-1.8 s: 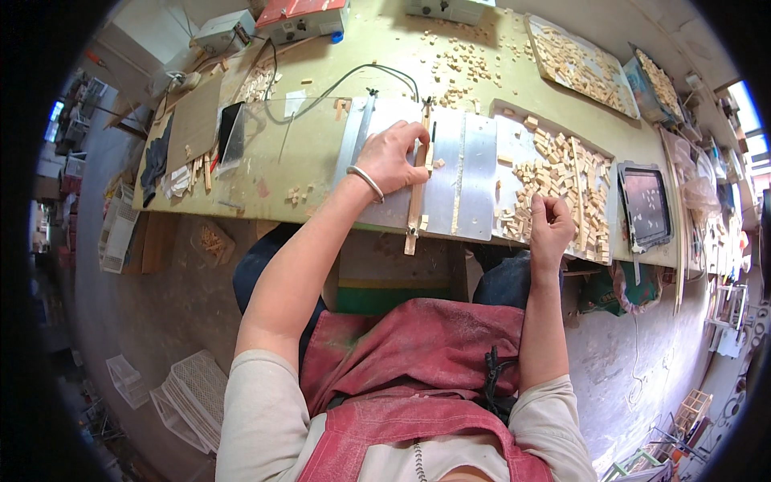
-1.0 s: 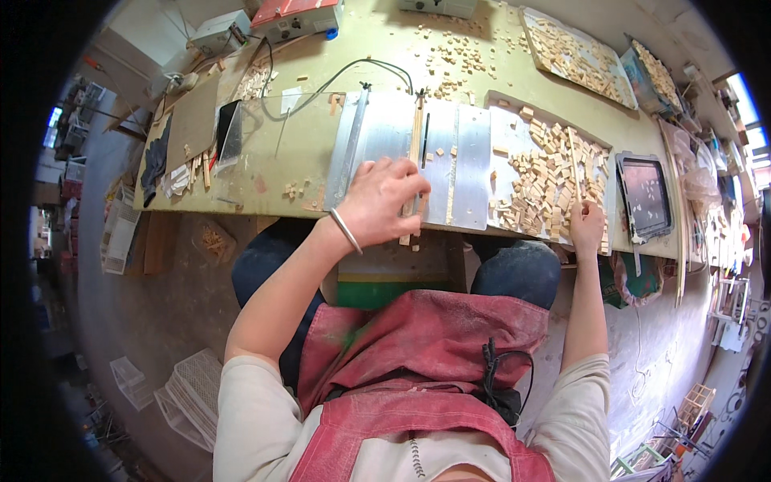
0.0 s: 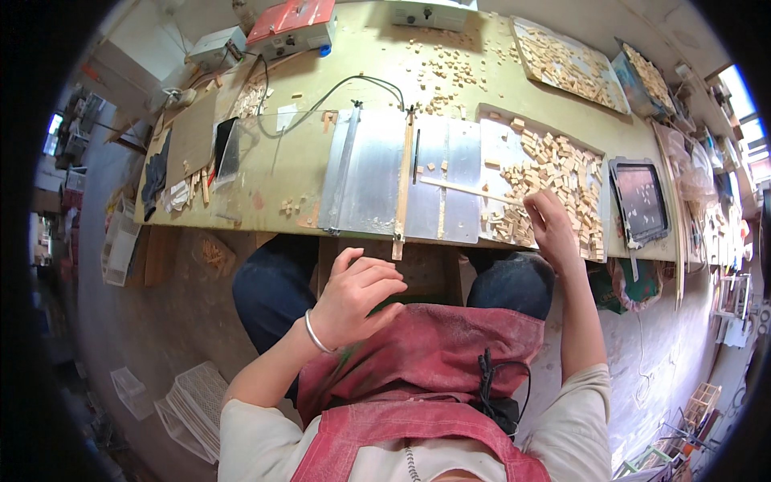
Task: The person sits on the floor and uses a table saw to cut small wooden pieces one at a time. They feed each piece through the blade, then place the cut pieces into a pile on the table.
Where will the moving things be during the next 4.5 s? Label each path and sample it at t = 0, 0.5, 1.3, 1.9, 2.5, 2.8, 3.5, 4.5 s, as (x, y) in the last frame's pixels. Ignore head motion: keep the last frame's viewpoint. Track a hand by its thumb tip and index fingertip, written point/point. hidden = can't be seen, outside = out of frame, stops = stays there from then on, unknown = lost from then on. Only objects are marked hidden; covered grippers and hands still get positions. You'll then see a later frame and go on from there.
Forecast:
long thin wooden stick: (479, 193) (549, 135) (563, 168) stops
left hand: (396, 308)/(400, 291) (385, 312)/(391, 299) (388, 317)/(395, 305) (399, 298)/(408, 293) (394, 308)/(403, 301) (397, 308)/(406, 301) (400, 254)/(406, 241) (418, 233)/(418, 200)
right hand: (530, 208)/(530, 207) (566, 165)/(566, 163) (531, 185)/(534, 174) (430, 231)/(432, 216) (525, 171)/(525, 170) (518, 168)/(517, 165) (522, 165)/(525, 162) (435, 205)/(433, 198)

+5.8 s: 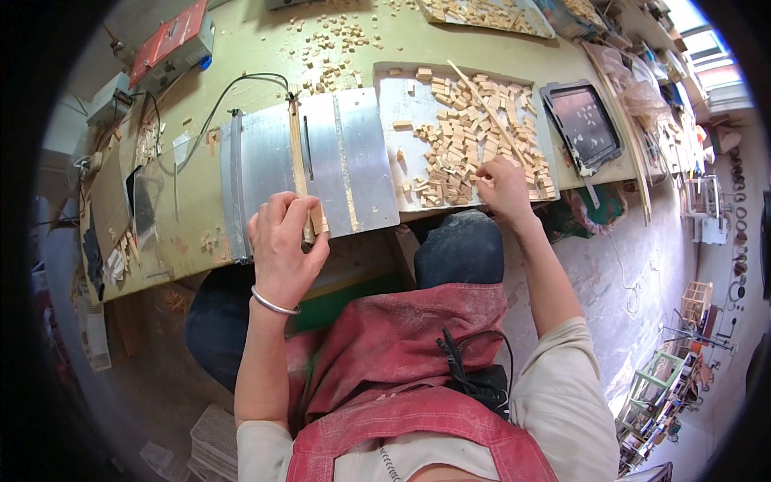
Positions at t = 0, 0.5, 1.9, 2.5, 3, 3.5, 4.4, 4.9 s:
row of rectangular wooden blocks: (318, 218) (319, 218) (322, 217) (322, 217) (322, 218) (321, 201) (316, 173) (315, 158)
flat wooden push strip: hidden hidden hidden hidden hidden (313, 205) (309, 177) (307, 162)
left hand: (318, 234)/(313, 202) (320, 232)/(315, 203) (329, 231)/(319, 197) (327, 228)/(319, 197) (327, 233)/(319, 198) (315, 216)/(307, 187) (316, 186)/(306, 164) (315, 172)/(305, 151)
right hand: (481, 179)/(482, 178) (465, 178)/(464, 165) (343, 229)/(341, 220) (347, 228)/(330, 206) (346, 228)/(330, 200) (341, 213)/(328, 187) (335, 184)/(325, 161) (333, 169)/(325, 146)

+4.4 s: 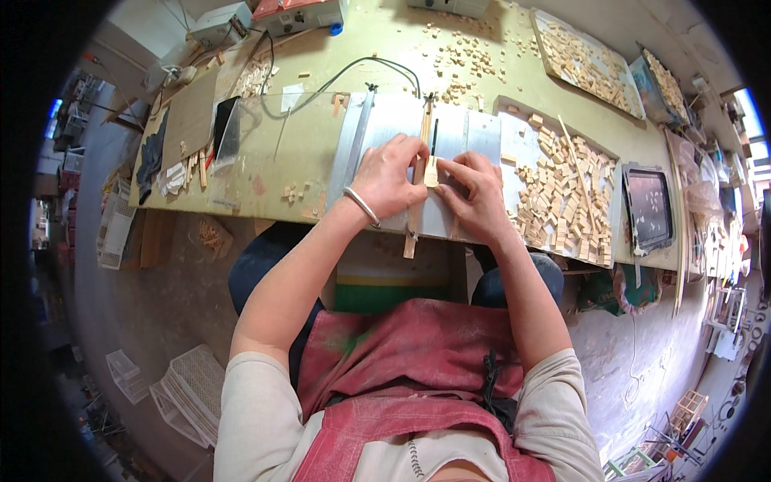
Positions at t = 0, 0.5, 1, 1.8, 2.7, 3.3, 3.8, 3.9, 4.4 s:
row of rectangular wooden blocks: (431, 172) (433, 159) (432, 161) (428, 194) (425, 191) (425, 187) (428, 169) (427, 168) (427, 155)
flat wooden push strip: (419, 174) (421, 159) (421, 160) (424, 232) (416, 192) (417, 188) (419, 170) (418, 168) (419, 155)
left hand: (423, 183)/(420, 161) (425, 171)/(422, 148) (424, 175)/(423, 148) (415, 220)/(417, 204) (418, 202)/(420, 176) (418, 198)/(420, 171) (422, 184)/(423, 156) (423, 180)/(423, 153) (423, 172)/(422, 146)
right hand: (440, 189)/(439, 165) (442, 174)/(442, 151) (441, 176)/(441, 153) (441, 209)/(437, 183) (434, 211)/(428, 185) (434, 204)/(434, 180) (446, 193)/(458, 186) (459, 192)/(470, 187) (516, 191)/(519, 195)

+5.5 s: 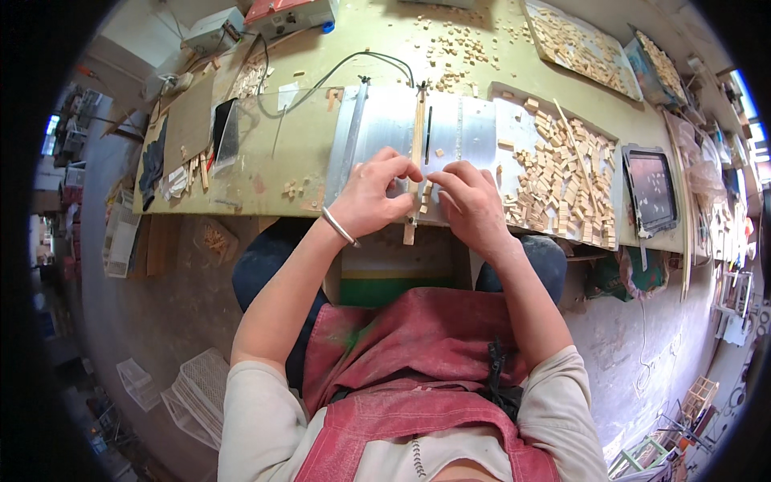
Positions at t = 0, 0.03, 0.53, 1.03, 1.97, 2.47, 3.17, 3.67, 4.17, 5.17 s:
bunch of small wooden cubes: hidden hidden hidden hidden hidden hidden (521, 176) (435, 201) (435, 200) (429, 196)
left hand: (408, 198)/(418, 177) (407, 197)/(417, 178) (414, 206)/(419, 199) (421, 255)/(430, 251) (428, 294)/(440, 287) (427, 295)/(438, 288) (421, 272)/(433, 262) (422, 218)/(419, 195) (424, 211)/(421, 201) (419, 196)/(418, 188)
right hand: (445, 195)/(432, 177) (444, 195)/(431, 179) (436, 196)/(439, 190) (494, 221)/(499, 215) (524, 169)/(527, 164) (524, 175)/(529, 166) (511, 182)/(518, 167) (446, 210)/(448, 188) (448, 209)/(447, 194) (440, 201)/(444, 201)

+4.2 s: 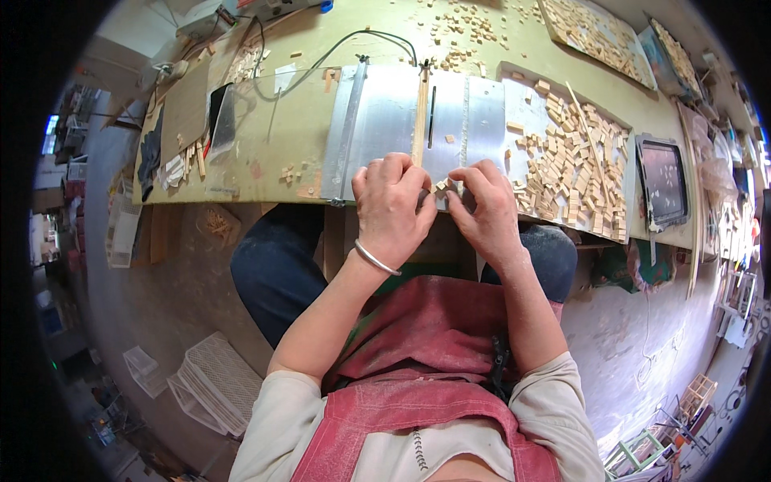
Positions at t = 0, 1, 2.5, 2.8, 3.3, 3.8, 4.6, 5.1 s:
bunch of small wooden cubes: (441, 186) (434, 181) (433, 187) (431, 188) (431, 187) (431, 182) (428, 172) (425, 175)
left hand: (428, 196)/(425, 187) (424, 181)/(422, 172) (423, 188)/(417, 183) (421, 190)/(416, 184) (421, 190)/(415, 189) (419, 178)/(412, 178) (419, 172)/(410, 172) (415, 178)/(413, 174)
right hand: (454, 195)/(453, 179) (446, 187)/(450, 186) (443, 189)/(449, 186) (443, 189)/(448, 187) (440, 189)/(448, 187) (440, 184)/(446, 182) (437, 176)/(445, 175) (436, 187)/(439, 182)

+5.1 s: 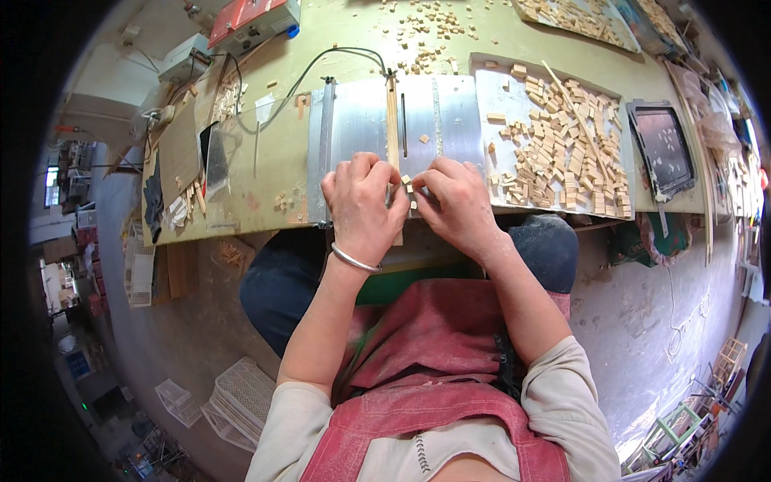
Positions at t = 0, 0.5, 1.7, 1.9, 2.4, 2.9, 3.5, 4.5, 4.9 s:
right hand: (420, 194)/(422, 189) (419, 197)/(418, 185) (421, 194)/(421, 179) (421, 196)/(422, 183) (422, 195)/(421, 183) (423, 194)/(421, 173) (426, 191)/(423, 179) (419, 189)/(423, 191) (417, 190)/(413, 185)

